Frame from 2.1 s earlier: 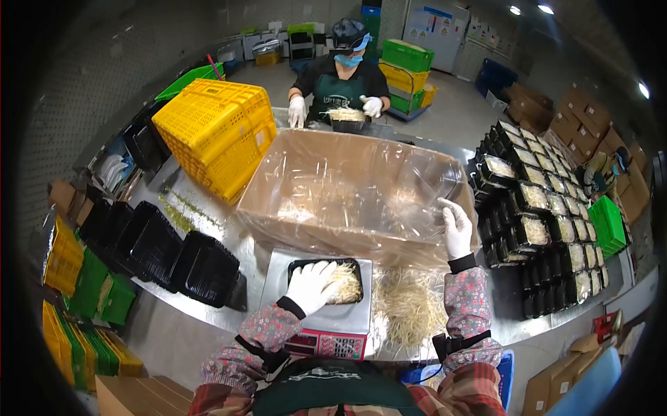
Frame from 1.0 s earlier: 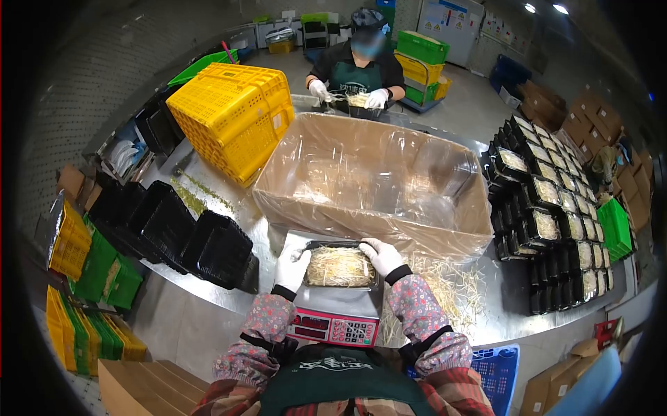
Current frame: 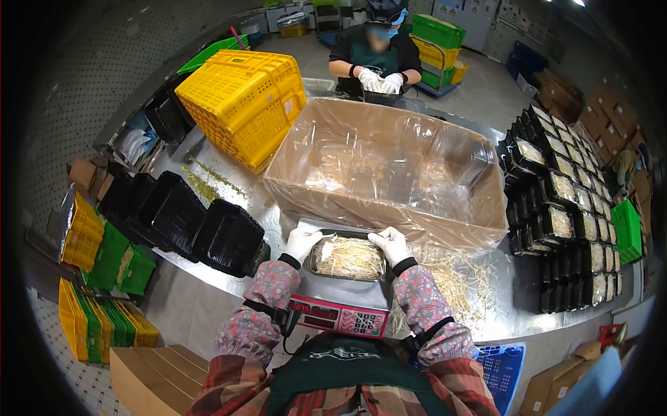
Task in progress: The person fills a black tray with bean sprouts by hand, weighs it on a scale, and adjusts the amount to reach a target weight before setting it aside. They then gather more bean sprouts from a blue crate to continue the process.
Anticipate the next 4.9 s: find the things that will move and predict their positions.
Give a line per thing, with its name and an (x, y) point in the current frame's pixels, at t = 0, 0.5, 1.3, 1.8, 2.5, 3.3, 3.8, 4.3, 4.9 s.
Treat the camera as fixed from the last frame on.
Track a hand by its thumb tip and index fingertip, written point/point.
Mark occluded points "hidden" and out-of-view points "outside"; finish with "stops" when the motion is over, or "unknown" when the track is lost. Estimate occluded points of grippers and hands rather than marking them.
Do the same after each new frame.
black plastic tray: (347, 257) (347, 256) (347, 252) (362, 272) (570, 218) stops
clear plastic lid: (347, 255) (347, 255) (348, 249) (365, 270) (572, 215) stops
black plastic tray: (227, 237) (227, 237) (227, 237) (227, 237) (227, 237) (230, 239) (232, 239) (341, 240) (359, 244)
left hand: (320, 234)/(320, 233) (315, 267)/(310, 269) (345, 268)/(361, 274) (344, 279)/(344, 295) (360, 272)/(361, 279) (221, 248)/(216, 244) (201, 243)/(195, 242) (321, 270)/(325, 264) (337, 273)/(348, 261)
right hand: (369, 235)/(377, 240) (376, 275)/(383, 272) (316, 229)/(331, 230) (378, 262)/(378, 262) (570, 222)/(571, 228) (532, 272)/(529, 268) (352, 299)/(364, 273) (395, 326)/(402, 317) (422, 323)/(427, 311)

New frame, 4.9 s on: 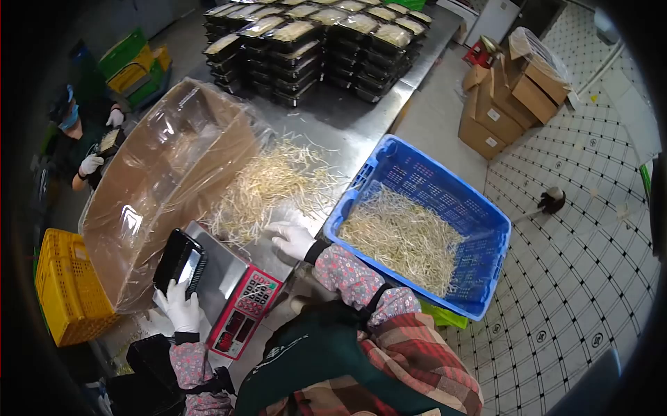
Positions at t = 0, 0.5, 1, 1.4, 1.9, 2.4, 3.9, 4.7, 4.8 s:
left hand: (193, 297)/(184, 283) (299, 256)/(298, 243) unknown
right hand: (277, 240)/(270, 229) (372, 237)/(383, 214) (355, 241)/(359, 217) (359, 236)/(359, 223) (443, 218)/(448, 205) (449, 252)/(449, 251) (438, 215)/(440, 208) (424, 249)/(425, 226) (428, 248)/(428, 228)

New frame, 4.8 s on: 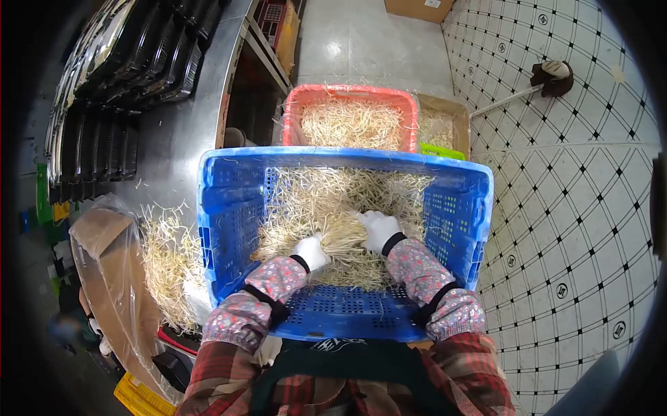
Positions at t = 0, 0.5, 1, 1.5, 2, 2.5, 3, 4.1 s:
bunch of bean sprouts: hidden hidden hidden hidden (338, 242) (337, 232) (338, 233) (174, 400)
left hand: (328, 255)/(323, 241) (349, 282)/(359, 244) (344, 229)/(343, 208) (338, 261)/(355, 235) (248, 268)/(245, 250) (158, 346)/(151, 338) (180, 388)/(192, 385) (181, 397)/(166, 394)
right hand: (364, 243)/(356, 212) (367, 237)/(359, 205) (388, 231)/(382, 207) (367, 215)/(376, 204) (339, 262)/(349, 214) (354, 250)/(352, 204) (349, 252)/(349, 211) (181, 391)/(158, 385)

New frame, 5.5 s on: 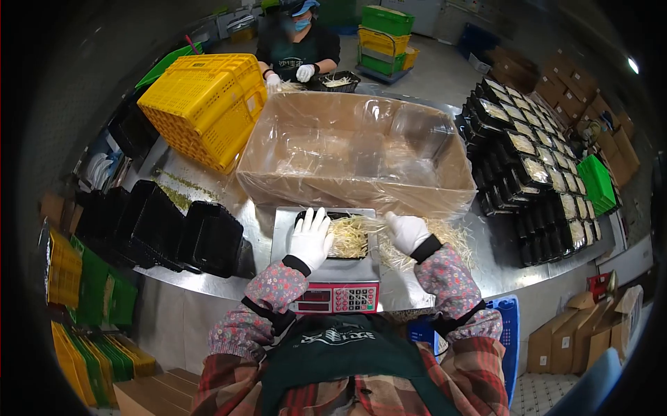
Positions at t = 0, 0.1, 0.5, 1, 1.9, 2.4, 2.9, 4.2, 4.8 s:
black plastic tray: (331, 236) (332, 236) (331, 236) (330, 236) (331, 235) (321, 259) (301, 261) (342, 229) (339, 229)
bunch of bean sprouts: (337, 236) (338, 236) (331, 237) (333, 236) (331, 238) (324, 262) (305, 263) (346, 229) (340, 230)
left hand: (331, 237)/(327, 218) (331, 237)/(328, 217) (292, 222)/(288, 202) (342, 247)/(334, 221) (327, 237)/(325, 220) (316, 257)/(319, 242) (296, 261)/(296, 245) (341, 226)/(339, 209) (243, 269)/(242, 258)
right hand: (389, 227)/(390, 221) (407, 229)/(409, 220) (420, 264)/(431, 234) (360, 245)/(362, 238) (330, 234)/(331, 218) (313, 210)/(314, 211) (340, 214)/(343, 211) (376, 199)/(379, 178) (396, 176)/(407, 159)

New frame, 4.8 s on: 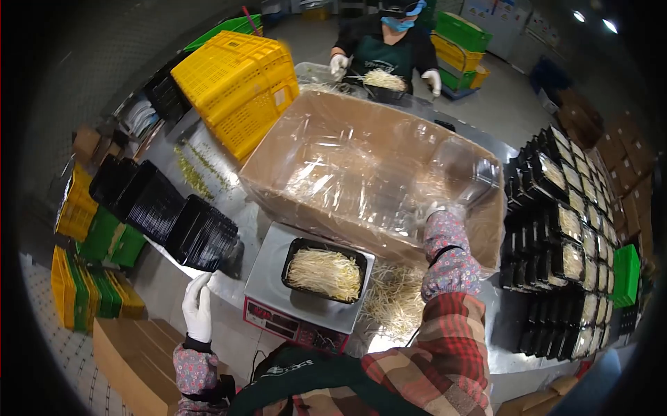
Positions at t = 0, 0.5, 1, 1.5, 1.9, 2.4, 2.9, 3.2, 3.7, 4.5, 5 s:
clear plastic lid: (438, 198) (444, 224) (327, 286) (323, 264) (263, 232) (245, 244) (224, 255) (218, 258) (299, 266) (315, 285) (228, 246)
left hand: (205, 288)/(207, 277) (234, 278)/(235, 261) (308, 270)/(314, 256) (292, 243)/(291, 236) (241, 236)/(252, 229) (218, 242)/(227, 235) (191, 249)/(198, 243) (191, 254)/(198, 249) (279, 258)/(291, 255) (288, 268)/(292, 258) (208, 239)/(214, 230)
right hand: (418, 218)/(437, 200) (469, 201)/(464, 192) (376, 275)/(375, 267) (363, 259)/(363, 254) (423, 310)/(435, 290) (423, 297)/(428, 291) (369, 276)/(369, 265) (316, 276)/(317, 259) (354, 290)/(360, 262) (372, 296)/(387, 265) (404, 282)/(404, 278)

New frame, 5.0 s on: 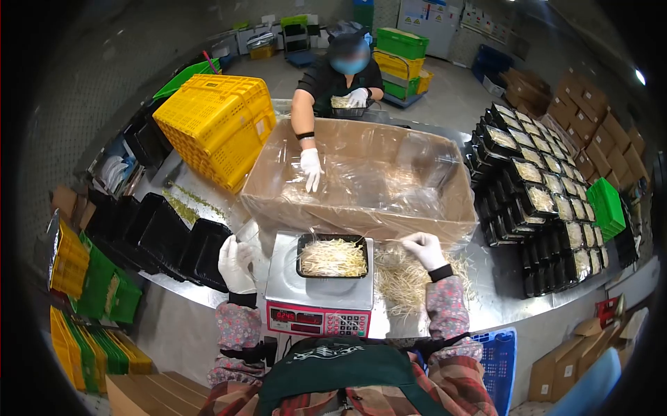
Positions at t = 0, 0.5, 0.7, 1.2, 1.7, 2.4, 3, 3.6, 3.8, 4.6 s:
black plastic tray: (331, 257) (331, 257) (332, 257) (332, 259) (329, 255) (330, 263) (502, 261) (511, 259) stops
clear plastic lid: (250, 248) (334, 255) (331, 255) (332, 257) (328, 253) (332, 261) (504, 259) (512, 258) stops
black plastic tray: (211, 254) (211, 254) (211, 254) (211, 254) (211, 254) (211, 254) (211, 254) (211, 254) (213, 257) (343, 210)
bunch of bean sprouts: (331, 258) (331, 258) (332, 258) (332, 260) (329, 256) (330, 265) (503, 261) (512, 259) stops
left hand: (232, 242)/(234, 236) (307, 237)/(307, 231) (305, 238)/(305, 237) (298, 255)/(296, 252) (298, 270)/(298, 272) (310, 270)/(316, 284) (312, 257)/(318, 265) (201, 245)/(183, 231) (202, 257)/(200, 260) (335, 243)/(332, 236)
right hand: (404, 245)/(403, 242) (365, 243)/(367, 233) (355, 239)/(357, 235) (364, 250)/(369, 254) (360, 263)/(369, 269) (326, 248)/(332, 235) (505, 275)/(505, 275) (511, 275)/(510, 278) (498, 284)/(500, 284) (470, 356)/(484, 347)

